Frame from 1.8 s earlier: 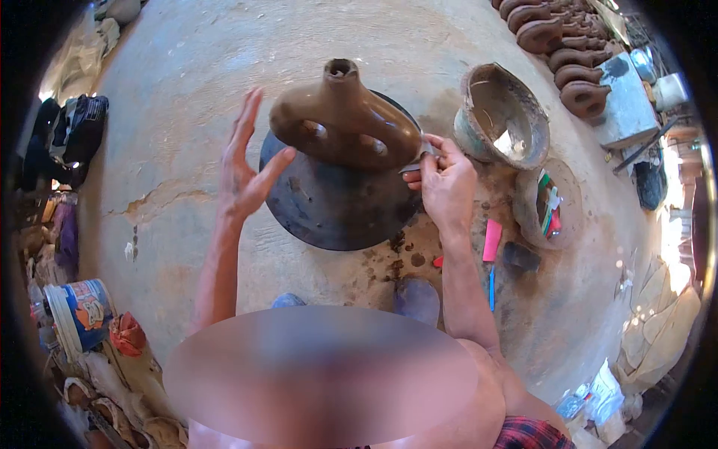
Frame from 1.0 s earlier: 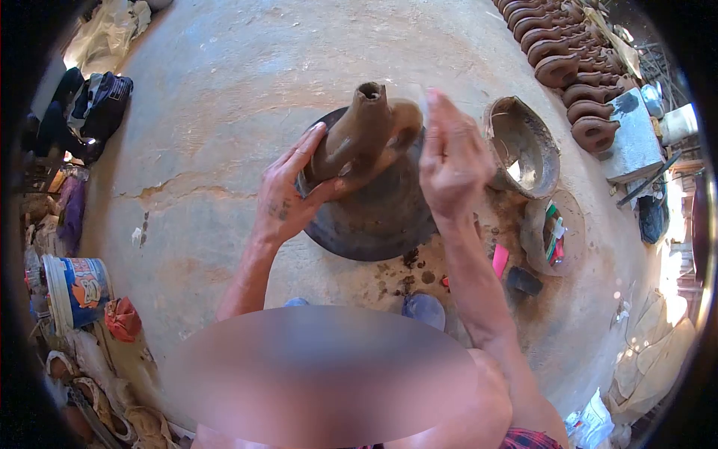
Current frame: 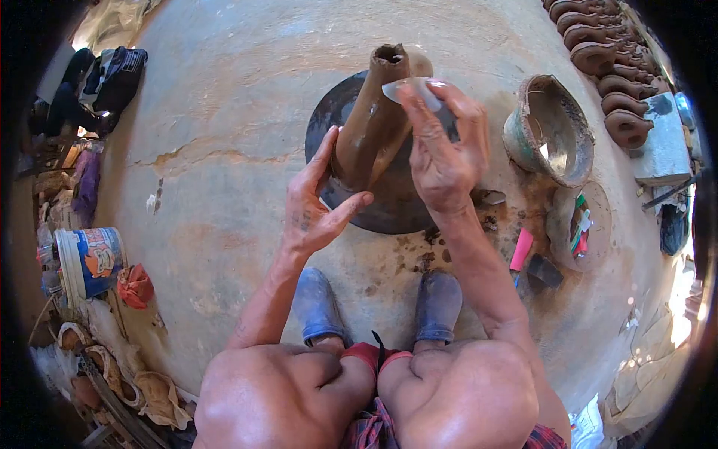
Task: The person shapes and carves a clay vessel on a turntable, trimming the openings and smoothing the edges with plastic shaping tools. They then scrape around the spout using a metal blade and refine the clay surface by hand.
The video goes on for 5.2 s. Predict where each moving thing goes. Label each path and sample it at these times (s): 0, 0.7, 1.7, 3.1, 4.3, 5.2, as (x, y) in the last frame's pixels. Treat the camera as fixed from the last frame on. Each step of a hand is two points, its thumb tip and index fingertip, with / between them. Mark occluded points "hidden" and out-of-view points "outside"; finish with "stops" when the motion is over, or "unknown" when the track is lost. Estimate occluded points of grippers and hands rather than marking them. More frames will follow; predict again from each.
brown clay vessel with spout: (376, 118) (384, 132) (402, 134) hidden (397, 143) (397, 143)
translucent white plastic scraper: (408, 92) (385, 217) (457, 174) (452, 171) (485, 191) (476, 217)
left hand: (373, 198)/(332, 129) (304, 227)/(329, 142) (428, 263)/(375, 160) unknown
right hand: (413, 119)/(398, 89) (391, 236)/(376, 219) (474, 199)/(482, 181) (471, 194)/(469, 178) (512, 207)/(515, 195) (581, 295)/(582, 294)

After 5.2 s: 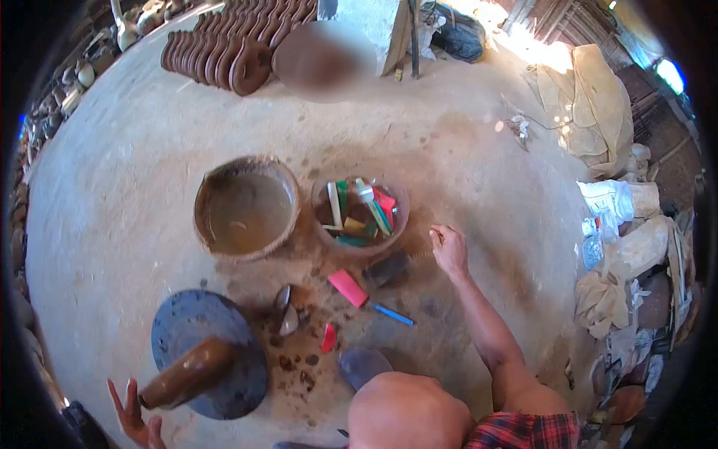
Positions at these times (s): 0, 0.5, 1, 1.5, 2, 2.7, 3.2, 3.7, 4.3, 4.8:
metal putty knife with yellow handle: (398, 73) (398, 73) (398, 73) (398, 73) (399, 76) (488, 159) (482, 214) (294, 366) (159, 368) (138, 374)
left hand: (151, 417)/(107, 386) (253, 358)/(231, 323) (453, 156)/(435, 134) (439, 175)/(416, 142) (443, 177)/(416, 144) (476, 158)/(472, 131) (471, 196)/(468, 189) (251, 389)/(269, 393) (176, 441)/(168, 429) (183, 401)/(175, 395)
right hand: (432, 232)/(434, 229) (463, 214)/(474, 203) (463, 208)/(474, 199) (458, 185)/(467, 178) (395, 82)/(397, 83) (492, 172)/(485, 171) (497, 245)/(493, 210) (340, 419)/(293, 397) (162, 390)/(142, 365) (138, 377)/(124, 358)

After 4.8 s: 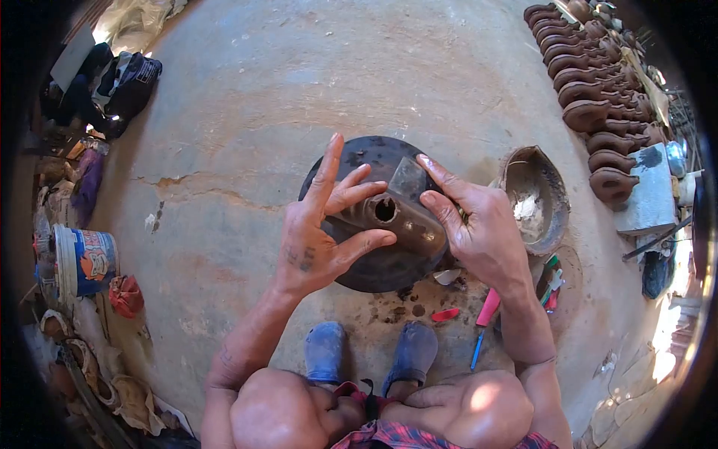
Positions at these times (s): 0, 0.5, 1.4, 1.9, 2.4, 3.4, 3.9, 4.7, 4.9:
brown clay vessel with spout: (393, 222) (397, 224) (401, 226) (387, 218) (399, 222) (413, 210) (405, 203) (404, 190) (402, 185)
metal putty knife with yellow handle: (417, 187) (411, 186) (416, 192) (409, 214) (428, 204) (436, 204) (443, 184) (431, 171) (425, 166)
left hand: (349, 228)/(345, 213) (352, 233)/(345, 215) (362, 239)/(352, 214) (364, 238)/(352, 211) (364, 234)/(352, 202) (403, 234)/(386, 195) (398, 218)/(385, 166) (403, 216)/(379, 160) (406, 215)/(379, 157)
right hand: (426, 195)/(426, 159) (421, 199)/(422, 163) (425, 211)/(431, 171) (418, 235)/(428, 192) (433, 220)/(443, 183) (437, 227)/(456, 188) (447, 205)/(465, 175) (432, 194)/(454, 165) (427, 192)/(449, 164)

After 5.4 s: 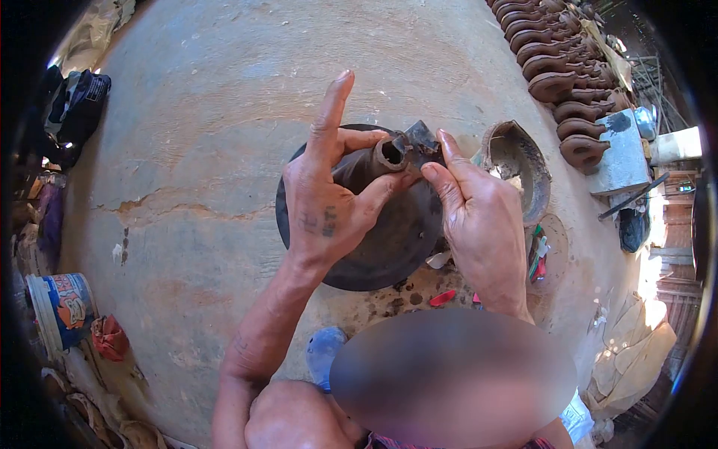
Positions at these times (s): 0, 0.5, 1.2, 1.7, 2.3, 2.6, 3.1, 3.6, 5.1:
brown clay vessel with spout: (376, 166) (371, 175) (381, 201) (379, 215) (384, 210) (381, 206) (371, 200) (381, 212) (373, 204)
metal putty knife with yellow handle: (422, 146) (410, 157) (410, 182) (505, 178) (432, 182) (422, 192) (412, 202) (497, 211) (414, 192)
left hand: (389, 201)/(352, 138) (393, 209)/(343, 147) (403, 212)/(345, 149) (384, 219)/(339, 136) (385, 222)/(350, 102) (389, 221)/(360, 98) (404, 221)/(362, 91) (393, 223)/(354, 95) (401, 223)/(393, 161)
right hand: (427, 167)/(443, 138) (414, 186)/(430, 150) (413, 217)/(431, 172) (500, 207)/(508, 182) (445, 208)/(457, 165) (431, 222)/(445, 178) (428, 235)/(437, 189) (494, 229)/(510, 203) (439, 216)/(432, 166)

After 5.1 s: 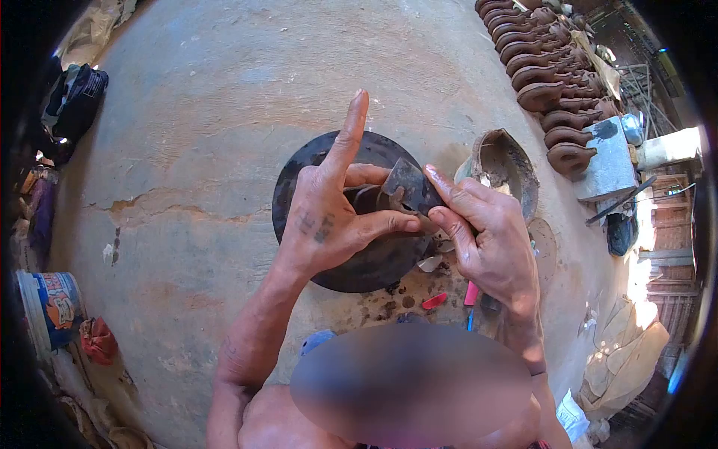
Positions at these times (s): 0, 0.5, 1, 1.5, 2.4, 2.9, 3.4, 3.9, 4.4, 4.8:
brown clay vessel with spout: (376, 200) (390, 207) (406, 211) (383, 209) (384, 205) (385, 204) (383, 209) (386, 207) (392, 204) (377, 220)
metal putty knife with yellow handle: (414, 189) (492, 187) (468, 199) (412, 187) (415, 179) (410, 188) (414, 189) (408, 195) (435, 168) (415, 189)
left hand: (401, 219)/(396, 159) (401, 214)/(407, 169) (398, 216)/(411, 172) (387, 219)/(391, 173) (394, 218)/(364, 212) (410, 224)/(371, 211) (409, 217)/(373, 212) (397, 216)/(375, 209) (391, 216)/(369, 190) (408, 214)/(392, 185)
right hand: (438, 211)/(431, 164) (495, 212)/(495, 185) (467, 244)/(489, 173) (442, 259)/(448, 194) (439, 256)/(444, 200) (435, 255)/(438, 195) (437, 255)/(441, 201) (433, 257)/(434, 204) (452, 244)/(460, 185) (449, 240)/(439, 185)

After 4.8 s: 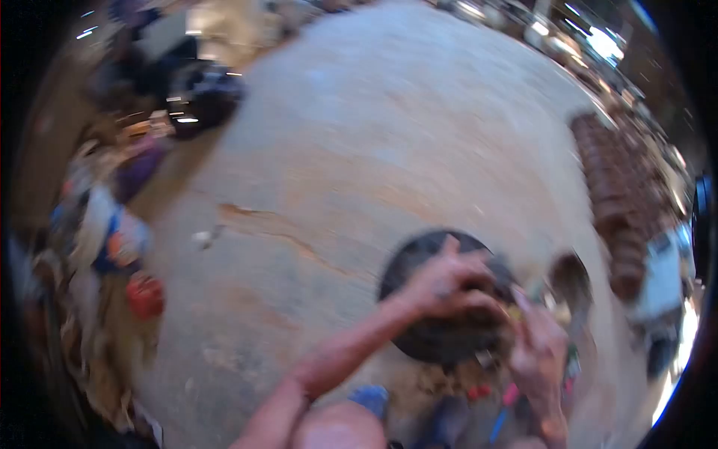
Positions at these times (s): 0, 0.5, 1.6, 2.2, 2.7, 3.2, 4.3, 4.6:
brown clay vessel with spout: (471, 301) (474, 305) (489, 295) (505, 300) (505, 315) (504, 301) (502, 297) (496, 293)
metal putty knife with yellow handle: (505, 283) (502, 289) (559, 281) (511, 405) (488, 429) stops
right hand: (517, 321)/(520, 283) (523, 325)/(525, 294) (555, 324)/(569, 293) (502, 423)/(515, 409) (479, 444)/(495, 435) (477, 446)/(486, 436) (496, 422)/(501, 422) (499, 423)/(504, 419)

